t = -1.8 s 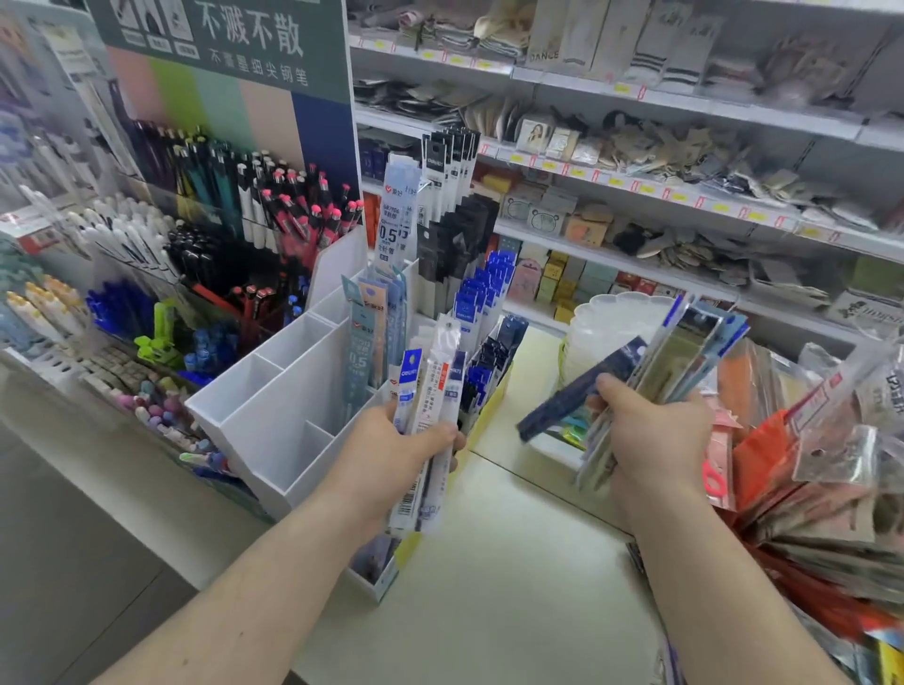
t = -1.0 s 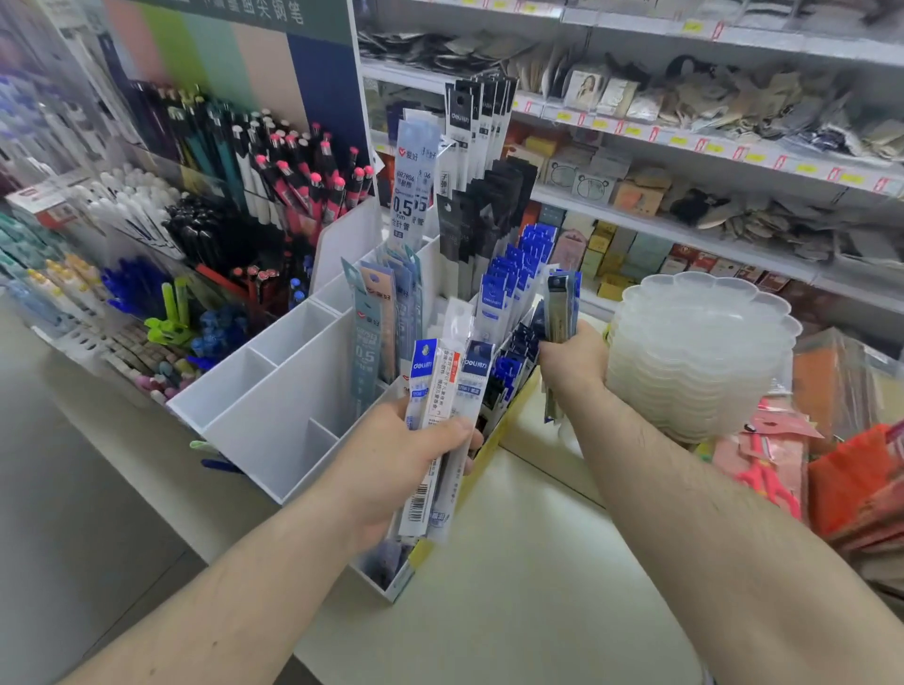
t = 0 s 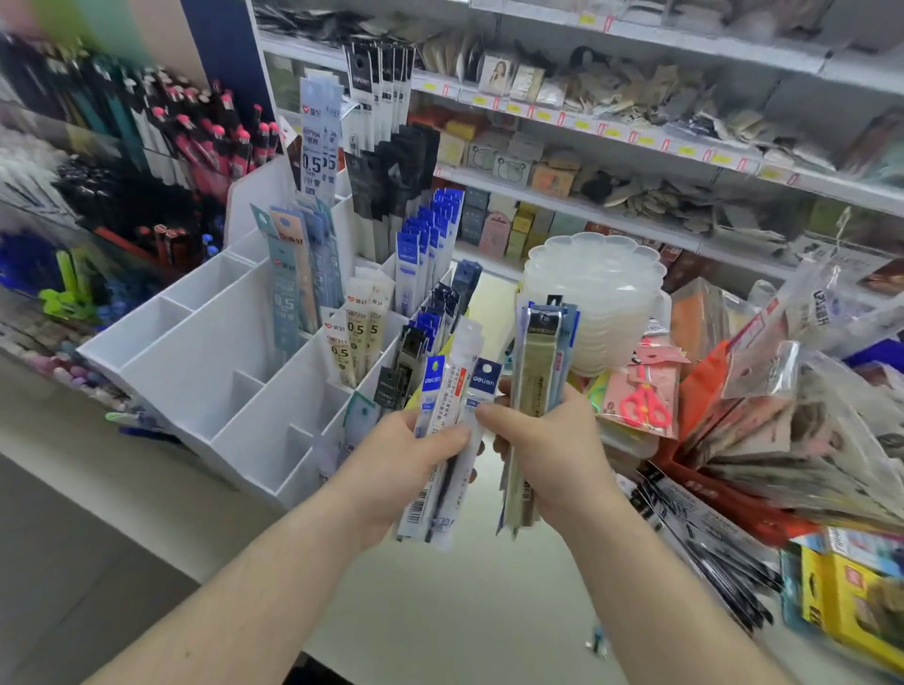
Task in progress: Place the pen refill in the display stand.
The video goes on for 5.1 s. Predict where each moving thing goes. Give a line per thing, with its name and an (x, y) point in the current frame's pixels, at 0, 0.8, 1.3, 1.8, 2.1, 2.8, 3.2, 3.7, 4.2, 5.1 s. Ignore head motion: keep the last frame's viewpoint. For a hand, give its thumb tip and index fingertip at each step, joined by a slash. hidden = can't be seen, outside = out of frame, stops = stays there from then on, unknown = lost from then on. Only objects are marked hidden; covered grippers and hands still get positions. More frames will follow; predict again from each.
navy-topped white refill pack: (465, 452) (513, 327) (453, 293) hidden hidden hidden hidden hidden hidden hidden
cream 0.5 refill pack: hidden hidden (355, 361) (361, 366) (400, 382) (379, 326) hidden hidden hidden hidden
white 0.5 refill pack with red label: (441, 428) (371, 377) (326, 369) (333, 367) (375, 382) (263, 374) (279, 379) (335, 373) (363, 323) (341, 320)
blue-topped white refill pack: (425, 424) (346, 365) (305, 385) (314, 383) (354, 396) (245, 385) (262, 397) (309, 401) (243, 393) (388, 379)
bundle of assorted refill packs: (537, 410) (576, 332) (481, 322) (489, 326) (452, 346) (445, 320) (380, 334) (397, 344) (433, 306) (483, 349)
olive-gold refill pack: (531, 412) (574, 328) (478, 316) (484, 328) (450, 348) (439, 320) (375, 324) (395, 344) (430, 302) (487, 352)
left hand: (468, 427)/(483, 424) (394, 363)/(391, 353) (353, 370)/(358, 354) (360, 367)/(367, 357) (397, 381)/(413, 376) (264, 336)/(322, 355) (296, 375)/(314, 359) (345, 389)/(362, 370) (250, 361)/(264, 350) (360, 386)/(357, 374)
right hand: (477, 409)/(489, 396) (531, 328)/(540, 324) (449, 327)/(467, 321) (447, 323)/(462, 317) (399, 349)/(402, 328) (385, 317)/(399, 313) (362, 347)/(361, 343) (348, 357)/(349, 342) (377, 311)/(397, 314) (429, 348)/(433, 346)

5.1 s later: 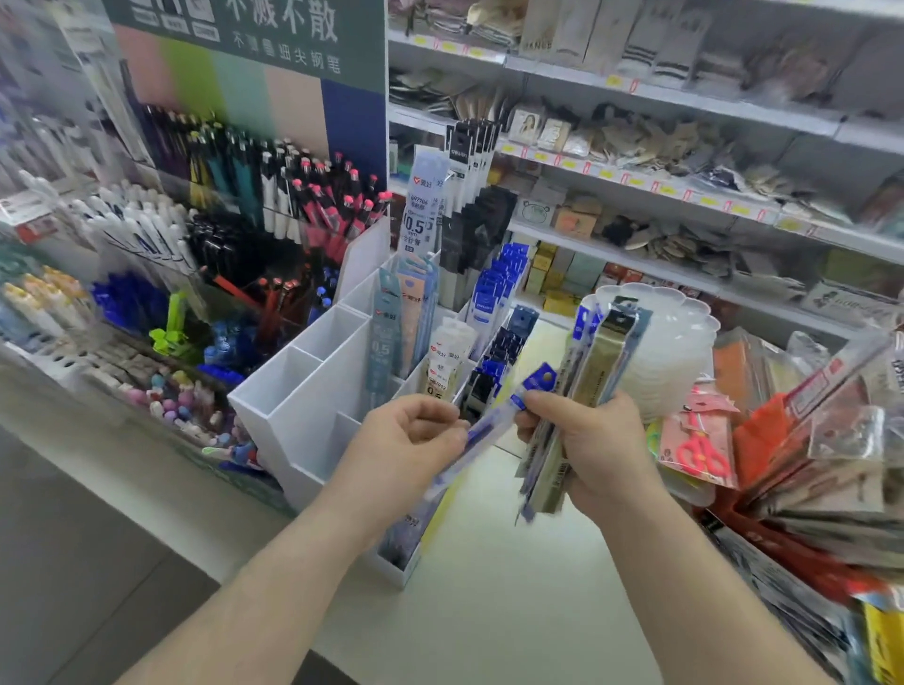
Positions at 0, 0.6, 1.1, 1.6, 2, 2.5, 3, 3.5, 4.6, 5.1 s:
blue-topped white refill pack: (487, 428) (529, 397) (495, 383) hidden hidden hidden hidden hidden hidden hidden
bundle of assorted refill packs: (579, 403) (593, 394) (522, 401) (521, 411) (552, 456) (555, 472) (524, 450) (519, 435) (438, 406) (381, 389)
olive-gold refill pack: (583, 405) (592, 392) (522, 397) (522, 409) (559, 454) (575, 465) (620, 448) (599, 417) (670, 359) (567, 344)
cream 0.5 refill pack: hidden hidden hidden hidden hidden (557, 441) (523, 423) (549, 419) (548, 364) (481, 372)
left hand: (461, 434)/(460, 422) (436, 439)/(442, 423) (429, 448)/(438, 433) (441, 451)/(454, 436) (520, 481)/(520, 450) (563, 509)/(582, 481) (561, 490)/(552, 454) (525, 479)/(524, 439) (431, 455)/(430, 432) (387, 443)/(380, 422)
right hand: (525, 399)/(530, 397) (552, 388)/(563, 387) (499, 395)/(511, 390) (488, 405)/(501, 395) (511, 442)/(517, 439) (529, 441)/(522, 432) (600, 423)/(590, 426) (558, 413)/(567, 429) (614, 341)/(622, 348) (522, 356)/(518, 366)

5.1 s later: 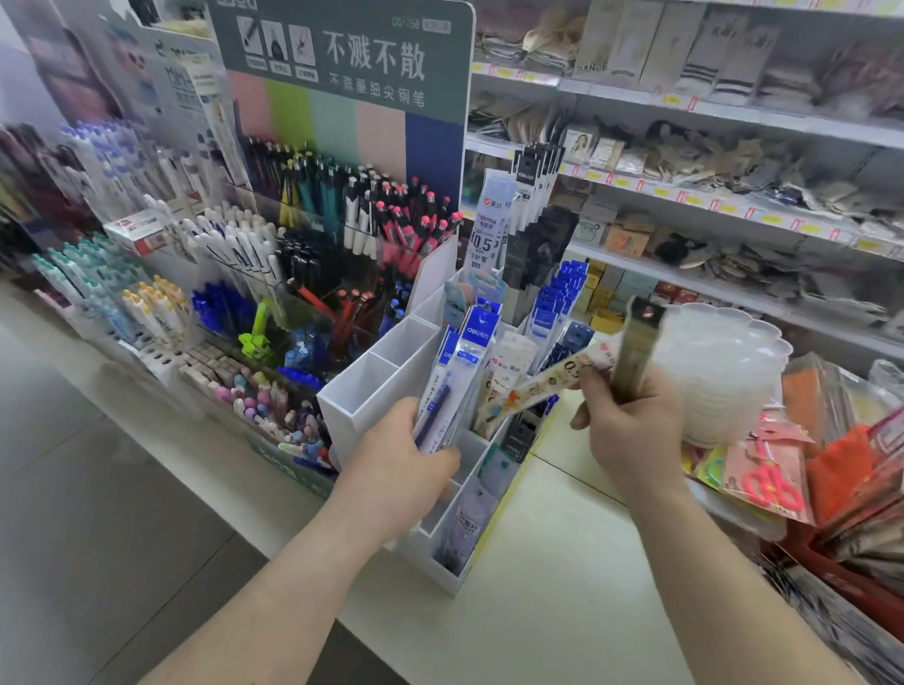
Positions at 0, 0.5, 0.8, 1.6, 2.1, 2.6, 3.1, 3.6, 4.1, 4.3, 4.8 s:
bundle of assorted refill packs: (449, 395) (472, 400) (510, 412) (592, 487) (578, 501) (548, 482) (564, 475) (581, 472) (577, 468) (612, 481) (642, 509)
olive-gold refill pack: (633, 360) (532, 383) (637, 386) (701, 478) (713, 463) (740, 489) (778, 493) (680, 553) (763, 539) (773, 496) (804, 479)
small bunch of blue refill packs: hidden hidden hidden (641, 517) (644, 510) (652, 506) (670, 495) (632, 557) (721, 561) (711, 511) (735, 488)
left hand: (454, 447)/(448, 427) (479, 449)/(479, 423) (508, 460)/(511, 429) (615, 487)/(647, 477) (600, 517)/(621, 479) (570, 469)/(574, 500) (609, 535)/(586, 515) (619, 543)/(614, 507) (618, 498)/(598, 481) (628, 516)/(607, 497) (641, 574)/(632, 531)
right hand: (586, 370)/(582, 380) (508, 395)/(510, 405) (574, 379)/(580, 390) (630, 464)/(620, 464) (645, 470)/(626, 466) (665, 466)/(656, 461) (697, 471)/(696, 483) (642, 581)/(656, 579) (691, 531)/(686, 567) (689, 469)/(680, 473) (701, 456)/(707, 448)

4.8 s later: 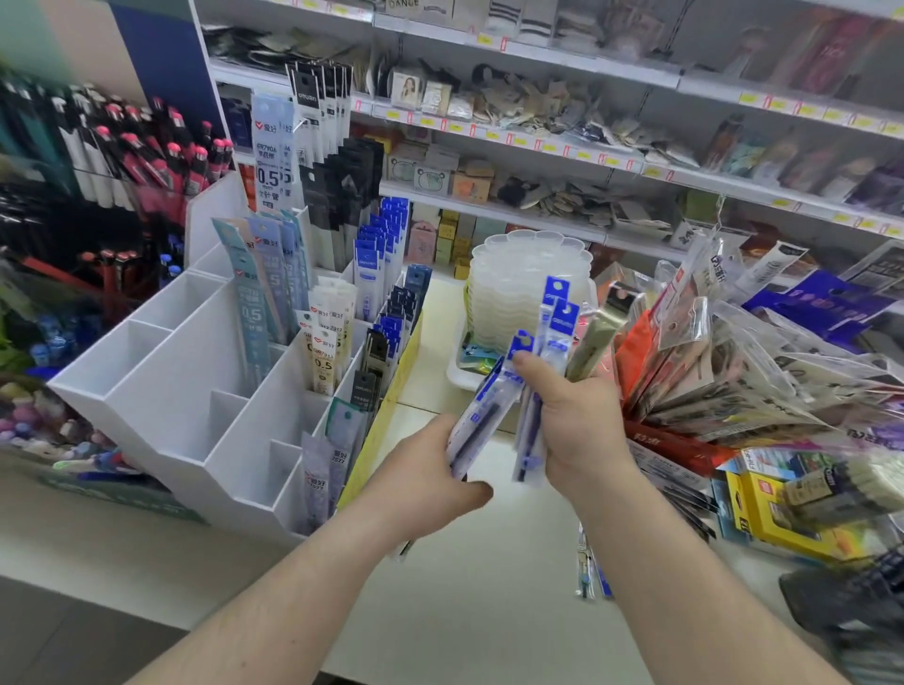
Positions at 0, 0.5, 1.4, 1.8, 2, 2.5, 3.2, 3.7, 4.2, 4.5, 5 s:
bundle of assorted refill packs: (477, 421) (446, 424) (440, 412) (449, 418) (431, 413) (343, 403) (316, 411) (318, 420) (310, 421) (313, 417) (304, 418)
olive-gold refill pack: (589, 356) (593, 373) (553, 375) (576, 361) (541, 370) (538, 353) (454, 320) (431, 318) (401, 349) (389, 371) (410, 360)
small bunch of blue refill packs: (542, 379) (550, 390) (497, 397) (504, 397) (481, 396) (480, 345) (429, 329) (413, 325) (392, 338) (384, 335) (384, 335)
left hand: (482, 478)/(472, 443) (489, 438)/(478, 422) (493, 428)/(476, 414) (503, 439)/(482, 423) (478, 446)/(463, 423) (399, 421)/(380, 408) (369, 415)/(359, 402) (372, 424)/(362, 410) (363, 426)/(352, 413) (367, 417)/(354, 407) (351, 406)/(347, 406)
right hand: (513, 358)/(518, 349) (532, 356)/(526, 371) (520, 358)/(490, 378) (542, 341)/(517, 366) (488, 348)/(484, 362) (488, 349)/(495, 365) (421, 328)/(422, 344) (404, 322)/(403, 345) (388, 355)/(396, 372) (387, 385)/(387, 392) (386, 387)/(398, 385)

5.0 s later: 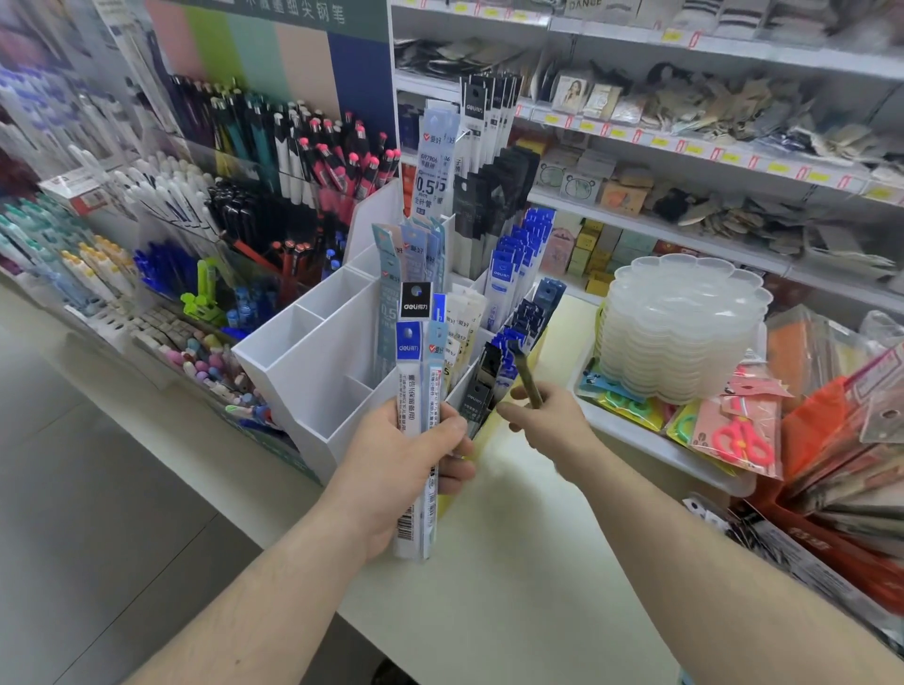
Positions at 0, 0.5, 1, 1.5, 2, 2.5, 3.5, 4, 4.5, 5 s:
bundle of assorted refill packs: (417, 421) (432, 425) (418, 431) (399, 435) (406, 445) (495, 458) (505, 456) (511, 441) (456, 426) (396, 367)
olive-gold refill pack: (527, 379) (533, 410) (548, 395) (523, 364) (483, 388) hidden hidden hidden hidden hidden
blue-ended refill pack: hidden hidden hidden hidden hidden hidden (605, 488) (584, 457) (616, 450) (589, 313)
pale lavender refill pack: hidden hidden hidden hidden hidden hidden hidden hidden (482, 418) (435, 366)
left hand: (462, 419)/(457, 419) (485, 435)/(465, 433) (462, 457)/(446, 442) (442, 455)/(426, 442) (455, 446)/(440, 447) (540, 509)/(543, 465) (532, 457)/(533, 462) (556, 505)/(530, 479) (489, 443)/(491, 419) (440, 400)/(430, 391)
right hand: (497, 401)/(509, 401) (528, 399)/(528, 397) (557, 374)/(568, 380) (529, 361)/(523, 379) (492, 417)/(480, 423) (477, 448)/(520, 453) (607, 403)/(564, 412) (606, 394)/(564, 388) (645, 394)/(601, 401) (601, 304)/(591, 314)

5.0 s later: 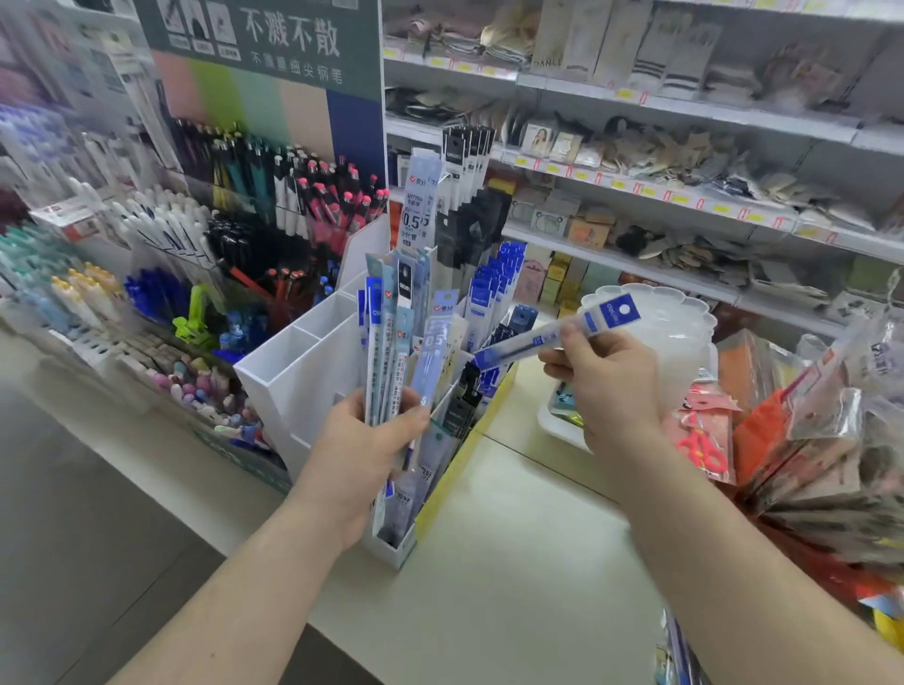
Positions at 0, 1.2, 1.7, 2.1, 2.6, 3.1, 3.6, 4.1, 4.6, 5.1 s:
bundle of assorted refill packs: (386, 381) (399, 390) (316, 338) (303, 352) (356, 389) (420, 406) (429, 402) (437, 427) (398, 414) (376, 378)
pale lavender refill pack: (428, 370) (430, 350) (443, 164) (361, 274) (361, 323) (361, 323) (361, 323) (361, 323) (361, 323) hidden
teal refill pack: hidden hidden hidden hidden hidden (468, 427) (516, 427) (537, 436) (550, 421) (578, 376)
black-topped white refill pack: hidden hidden hidden hidden (366, 366) (443, 391) (471, 400) (461, 408) (489, 388) (521, 341)
left hand: (426, 411)/(417, 402) (429, 430)/(421, 414) (355, 362)/(350, 368) (343, 377)/(335, 379) (382, 405)/(392, 399) (435, 415)/(459, 400) (451, 426)/(462, 408) (457, 423)/(466, 426) (406, 409)/(431, 408) (388, 376)/(401, 365)
right hand: (566, 324)/(559, 333) (445, 342)/(449, 365) (509, 154)/(490, 166) (422, 269)/(409, 286) (411, 308)/(411, 321) (473, 368)/(453, 369) (529, 355)/(519, 368) (484, 365)/(491, 371) (510, 357)/(516, 365) (553, 316)/(553, 325)

